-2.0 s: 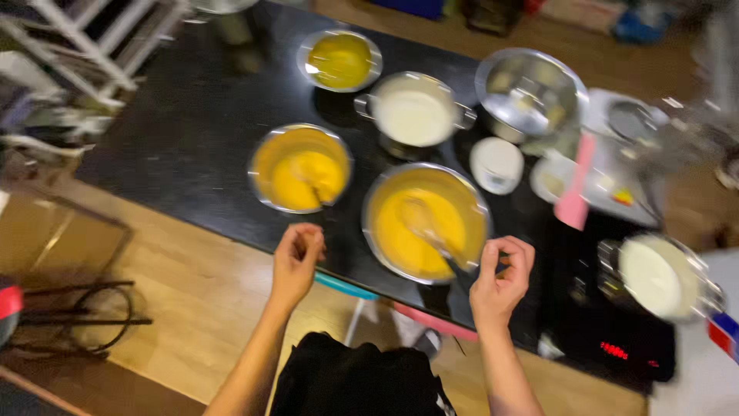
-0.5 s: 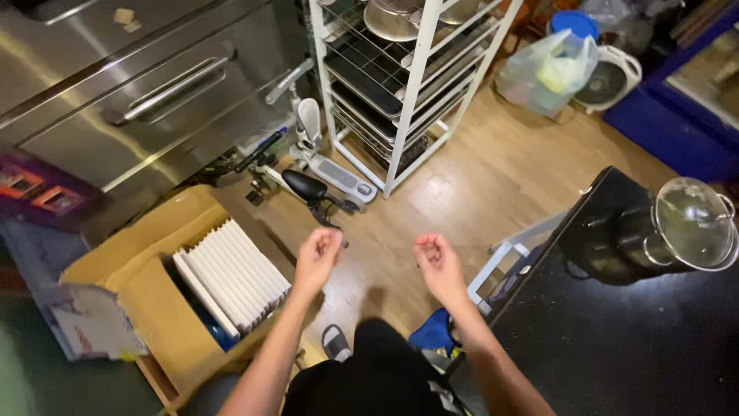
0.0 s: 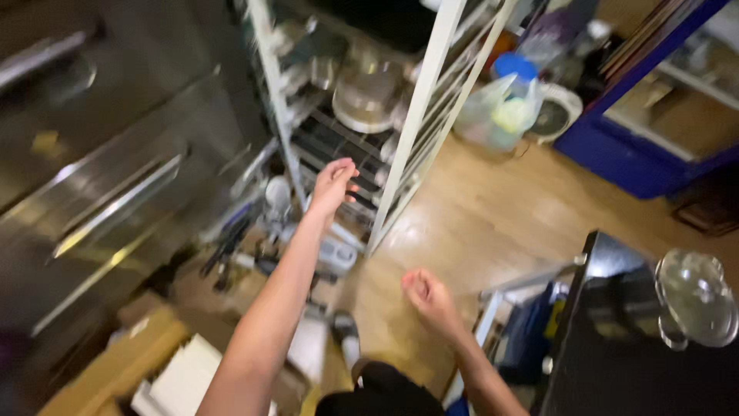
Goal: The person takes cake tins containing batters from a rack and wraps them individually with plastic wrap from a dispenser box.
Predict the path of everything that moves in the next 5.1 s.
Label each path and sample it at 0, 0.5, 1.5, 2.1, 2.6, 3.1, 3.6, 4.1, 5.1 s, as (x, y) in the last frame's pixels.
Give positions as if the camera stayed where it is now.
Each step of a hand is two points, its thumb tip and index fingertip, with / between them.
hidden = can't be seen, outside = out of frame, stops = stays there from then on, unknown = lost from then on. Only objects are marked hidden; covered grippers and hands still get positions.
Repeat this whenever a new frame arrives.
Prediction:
small metal tin of red cake: hidden (357, 63) (216, 161) (283, 114) (357, 128) (369, 199) (355, 195) (351, 174) outside
small metal tin of red cake: hidden hidden (195, 99) (267, 61) (297, 40) (319, 34) (289, 47) (258, 61) (463, 365)
wire cooling rack: (352, 104) (340, 87) (259, 154) (297, 123) (310, 102) (335, 74) (335, 74) (335, 74) hidden
left hand: (353, 164)/(350, 162) (345, 94)/(350, 100) (158, 230)/(183, 241) (251, 177)/(261, 195) (286, 141)/(292, 160) (331, 46)/(293, 46) (331, 25)/(291, 6) (277, 57)/(212, 49) (431, 326)/(456, 324)
right hand: (406, 290)/(405, 285) (399, 208)/(398, 212) (368, 148)/(381, 144) (257, 133)/(298, 70) (366, 100)/(379, 93) (396, 171)/(376, 173) (384, 175)/(366, 177) (379, 146)/(356, 150) outside

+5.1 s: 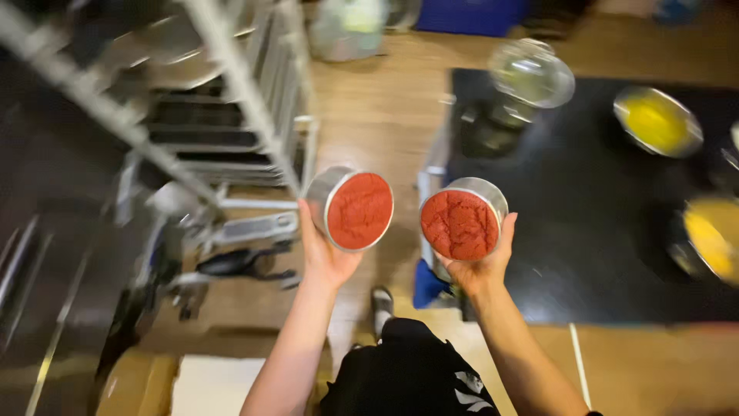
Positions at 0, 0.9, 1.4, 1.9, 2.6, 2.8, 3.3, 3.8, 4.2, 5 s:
small metal tin of red cake: (463, 221) outside outside outside outside outside outside stops
small metal tin of red cake: (351, 208) outside outside outside outside outside outside stops
left hand: (301, 190)/(336, 186) outside outside outside outside outside outside outside outside outside
right hand: (518, 212)/(461, 205) outside outside outside outside outside outside outside outside outside

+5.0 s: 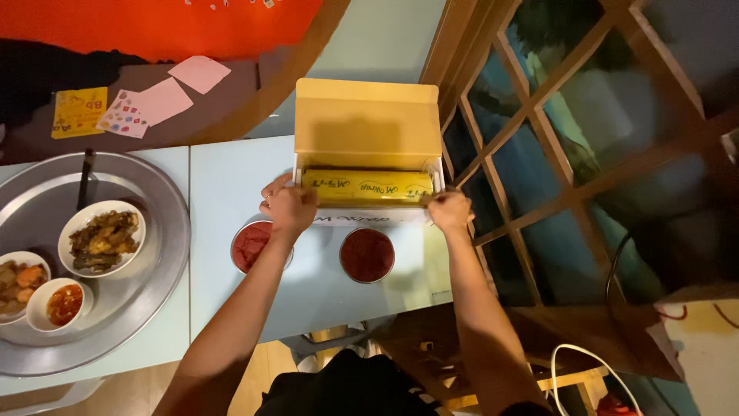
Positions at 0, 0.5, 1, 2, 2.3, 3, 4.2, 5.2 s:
small metal tin of red cake: (367, 254) (367, 254) (367, 254) (367, 254) (367, 254) (367, 254) (367, 254) (298, 241)
clear sheet of plastic wrap: hidden (375, 236) (374, 262) (367, 256) (367, 257) (368, 251) (370, 256) (290, 228)
left hand: (312, 194)/(311, 194) (315, 255)/(313, 276) (320, 295)/(309, 307) (437, 214)/(440, 214) (443, 215)/(444, 214) (355, 253)/(314, 239) (354, 272)/(340, 251) (315, 273)/(276, 200)
right hand: (431, 197)/(430, 198) (473, 237)/(480, 258) (425, 261)/(431, 271) (427, 219)/(419, 217) (428, 223)/(422, 222) (402, 220)/(403, 228) (398, 236)/(395, 228) (301, 270)/(323, 200)

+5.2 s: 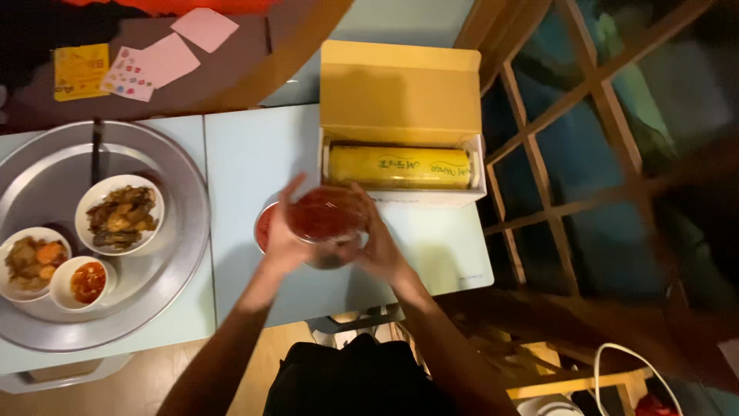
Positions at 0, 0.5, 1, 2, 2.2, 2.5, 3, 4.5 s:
small metal tin of red cake: (327, 224) (251, 145) stops
small metal tin of red cake: (273, 229) (273, 229) (327, 246) (395, 243) (395, 243) (395, 243) (395, 243) (402, 257)
clear sheet of plastic wrap: (327, 217) (250, 142) stops
clear sheet of plastic wrap: hidden hidden hidden (408, 164) (412, 228) (395, 249) (387, 243) (402, 253)
left hand: (345, 260)/(302, 179) (280, 160)/(215, 134) (287, 225)/(309, 222) (336, 139)/(352, 145) (337, 232)/(336, 254) (345, 277)/(335, 289) (332, 215)/(326, 217) (355, 225)/(383, 233)
right hand: (334, 259)/(355, 181) (359, 244)/(358, 239) (335, 230)/(339, 229) (494, 157)/(483, 164) (513, 224)/(503, 254) (439, 286)/(444, 290) (376, 214)/(378, 205) (441, 225)/(424, 238)

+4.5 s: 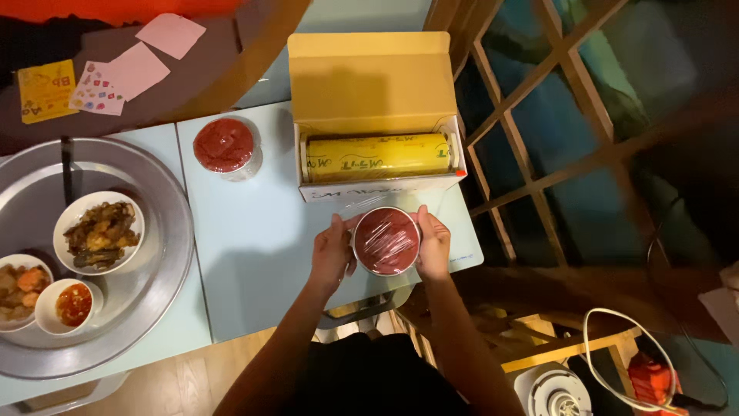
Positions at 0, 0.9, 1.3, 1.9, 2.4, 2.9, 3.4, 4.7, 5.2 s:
small metal tin of red cake: (386, 240) (346, 258) (345, 263) (340, 264) (225, 181) (187, 130) (179, 134) hidden hidden
clear sheet of plastic wrap: (386, 237) (346, 250) (345, 257) (341, 264) (227, 175) (197, 138) (189, 142) hidden hidden
left hand: (336, 214)/(365, 219) (302, 240)/(327, 247) (303, 262)/(280, 248) (348, 298)/(322, 230) (187, 176)/(242, 163) (251, 229)/(272, 220) (245, 264)/(268, 257) outside outside
right hand: (421, 205)/(407, 220) (373, 226)/(368, 244) (371, 233)/(385, 213) (334, 296)/(342, 229) (207, 226)/(234, 150) (168, 162)/(162, 95) (166, 164)/(156, 86) outside outside

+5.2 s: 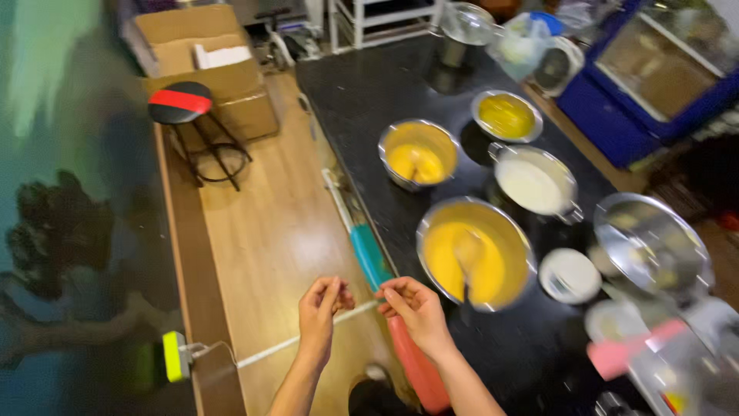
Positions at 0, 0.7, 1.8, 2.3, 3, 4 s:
left hand: (337, 280)/(346, 287) (219, 79)/(227, 84) outside outside outside outside
right hand: (387, 291)/(383, 291) (270, 46)/(269, 47) outside outside outside outside

